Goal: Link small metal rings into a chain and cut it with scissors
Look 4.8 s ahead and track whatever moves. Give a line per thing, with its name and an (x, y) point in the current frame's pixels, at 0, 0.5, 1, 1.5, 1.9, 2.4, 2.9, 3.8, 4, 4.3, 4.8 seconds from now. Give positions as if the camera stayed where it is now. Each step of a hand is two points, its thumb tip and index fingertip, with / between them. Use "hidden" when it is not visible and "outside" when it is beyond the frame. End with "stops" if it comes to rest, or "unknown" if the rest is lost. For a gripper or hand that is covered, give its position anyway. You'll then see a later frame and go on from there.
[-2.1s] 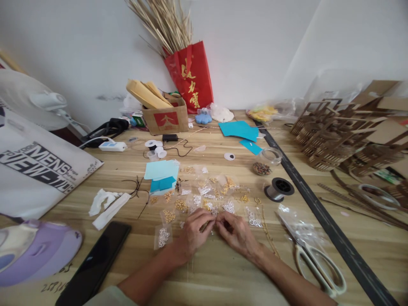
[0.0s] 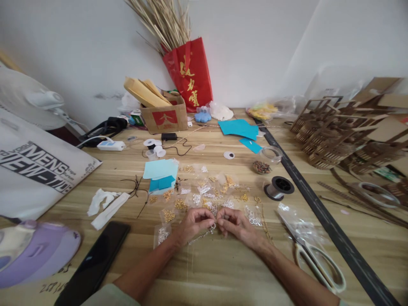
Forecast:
left hand: (217, 222)/(215, 226) (218, 226)/(216, 227) (219, 225)/(214, 223) (218, 223)/(215, 225) (216, 223)/(214, 226) (212, 216)/(211, 219) (210, 214)/(209, 217) (212, 215)/(207, 218) (212, 213)/(209, 216) (214, 212)/(212, 216) (219, 223)/(216, 221)

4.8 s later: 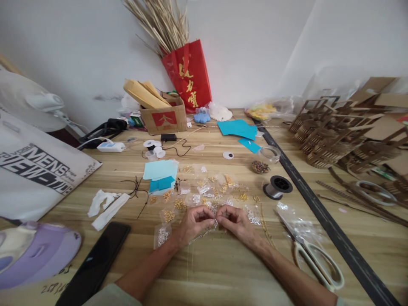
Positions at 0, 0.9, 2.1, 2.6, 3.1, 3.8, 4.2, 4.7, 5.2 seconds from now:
left hand: (219, 223)/(216, 220) (217, 224)/(213, 223) (217, 223)/(214, 220) (218, 222)/(215, 220) (213, 215)/(210, 212) (217, 219)/(214, 217) stops
right hand: (216, 217)/(219, 222) (215, 220)/(219, 225) (217, 216)/(220, 222) (220, 214)/(221, 218) (225, 208)/(224, 209) (216, 221)/(216, 220) (217, 220)/(217, 221) stops

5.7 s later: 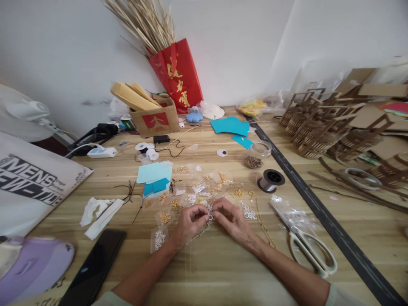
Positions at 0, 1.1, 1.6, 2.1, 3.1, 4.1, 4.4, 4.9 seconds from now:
right hand: (214, 214)/(212, 214) (210, 215)/(213, 219) (211, 216)/(212, 215) (211, 217)/(214, 221) stops

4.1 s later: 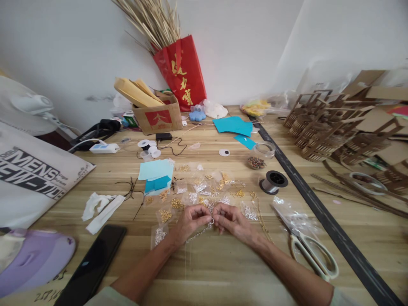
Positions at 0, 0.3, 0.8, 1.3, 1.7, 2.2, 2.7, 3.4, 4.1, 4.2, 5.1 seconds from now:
left hand: (214, 219)/(213, 221) (214, 220)/(212, 220) (213, 217)/(212, 220) (210, 216)/(209, 219) (210, 216)/(208, 218) (211, 215)/(209, 218) (210, 215)/(208, 218) (211, 217)/(207, 218) (210, 214)/(207, 216) (209, 214)/(207, 216) (208, 211)/(205, 213)

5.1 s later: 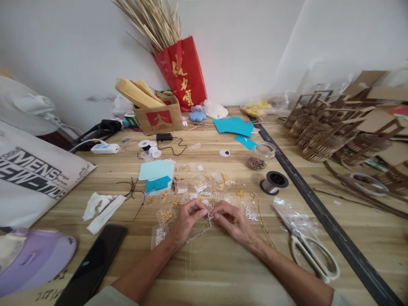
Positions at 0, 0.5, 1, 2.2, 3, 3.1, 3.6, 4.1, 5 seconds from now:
right hand: (214, 215)/(212, 219) (214, 216)/(213, 218) (215, 214)/(213, 217) (217, 211)/(212, 216) (206, 206)/(207, 209) (205, 207)/(207, 210) (203, 212)/(206, 212) (202, 214)/(208, 217) (201, 215)/(207, 216)

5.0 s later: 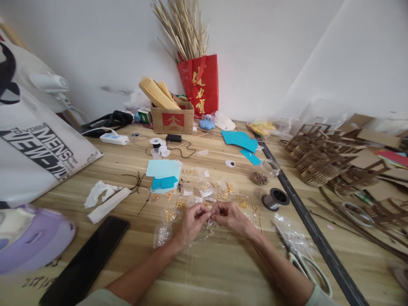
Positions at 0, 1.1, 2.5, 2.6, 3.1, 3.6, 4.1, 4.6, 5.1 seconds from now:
left hand: (214, 213)/(210, 218) (216, 219)/(215, 221) (218, 221)/(211, 223) (217, 221)/(212, 223) (217, 220)/(215, 221) (216, 218)/(214, 222) (215, 220)/(214, 220) (215, 220)/(213, 215) (214, 217)/(214, 219)
right hand: (209, 219)/(213, 220) (213, 213)/(214, 217) (213, 219)/(214, 222) (213, 218)/(214, 221) (215, 214)/(215, 217) stops

